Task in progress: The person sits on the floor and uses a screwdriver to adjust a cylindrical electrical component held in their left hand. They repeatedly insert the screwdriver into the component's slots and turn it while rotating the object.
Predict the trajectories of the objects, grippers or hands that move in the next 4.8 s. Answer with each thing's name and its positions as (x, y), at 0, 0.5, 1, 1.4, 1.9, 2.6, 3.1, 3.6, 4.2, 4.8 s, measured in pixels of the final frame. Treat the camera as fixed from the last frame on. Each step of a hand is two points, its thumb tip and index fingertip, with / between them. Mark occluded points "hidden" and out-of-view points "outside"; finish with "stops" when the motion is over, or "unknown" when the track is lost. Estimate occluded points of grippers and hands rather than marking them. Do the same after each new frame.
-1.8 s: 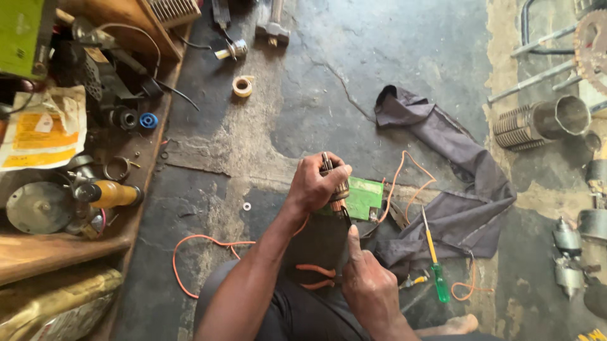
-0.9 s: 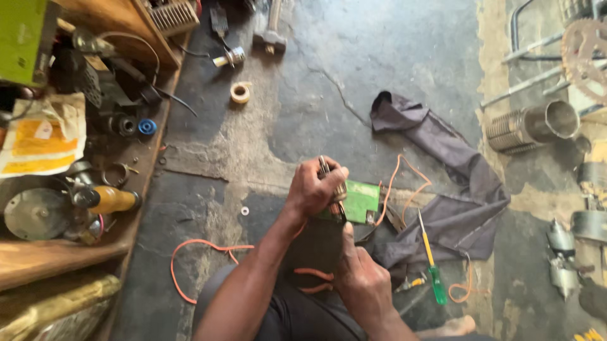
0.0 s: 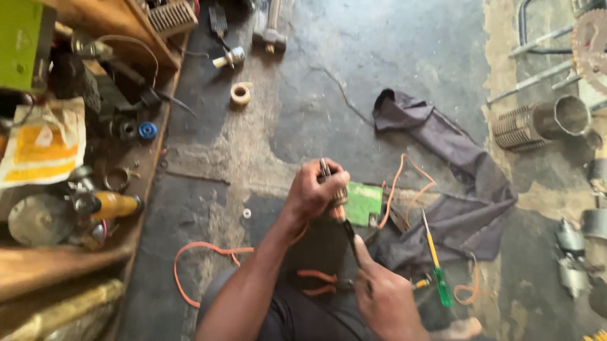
flat black metal blade tool: (355, 247) (366, 249) (361, 244) (357, 243) (350, 237) (347, 232) (349, 238) (347, 234) (348, 234) (352, 243)
right hand: (364, 279)/(361, 241) (368, 272)/(370, 240) (363, 270)/(366, 236) (360, 269)/(362, 235) (347, 274)/(355, 237) (346, 274)/(353, 237) (349, 270)/(353, 235) (349, 269)/(351, 232) (349, 273)/(352, 237) (357, 271)/(358, 238)

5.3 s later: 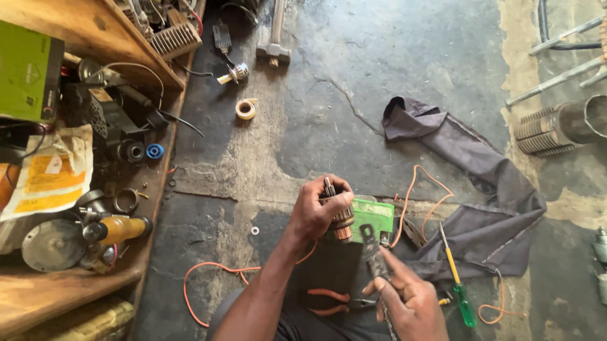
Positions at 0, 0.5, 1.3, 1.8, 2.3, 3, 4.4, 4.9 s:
flat black metal blade tool: (377, 262) (366, 261) (359, 258) (355, 253) (356, 259) (357, 258) (353, 251) (354, 246)
left hand: (347, 196)/(346, 194) (347, 196)/(346, 195) (347, 199)/(343, 181) (354, 197)/(335, 193) (351, 194)/(335, 188) stops
right hand: (379, 284)/(380, 246) (369, 287)/(370, 245) (363, 285)/(365, 248) (328, 301)/(366, 251) (355, 285)/(362, 252) stops

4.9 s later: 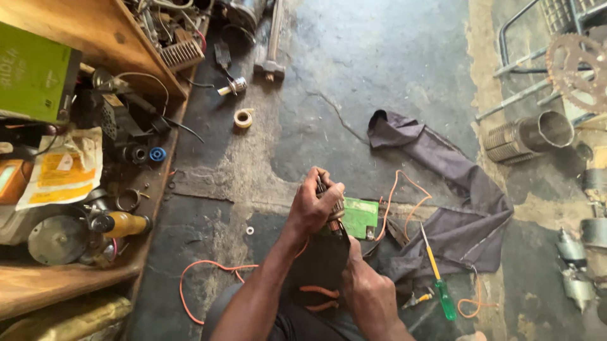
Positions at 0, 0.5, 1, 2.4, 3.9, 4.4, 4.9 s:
flat black metal blade tool: (346, 242) (346, 246) (376, 254) (349, 247) (345, 239) stops
right hand: (348, 274)/(356, 243) (347, 272)/(353, 242) (373, 272)/(382, 243) (354, 273)/(357, 240) (345, 272)/(352, 237) stops

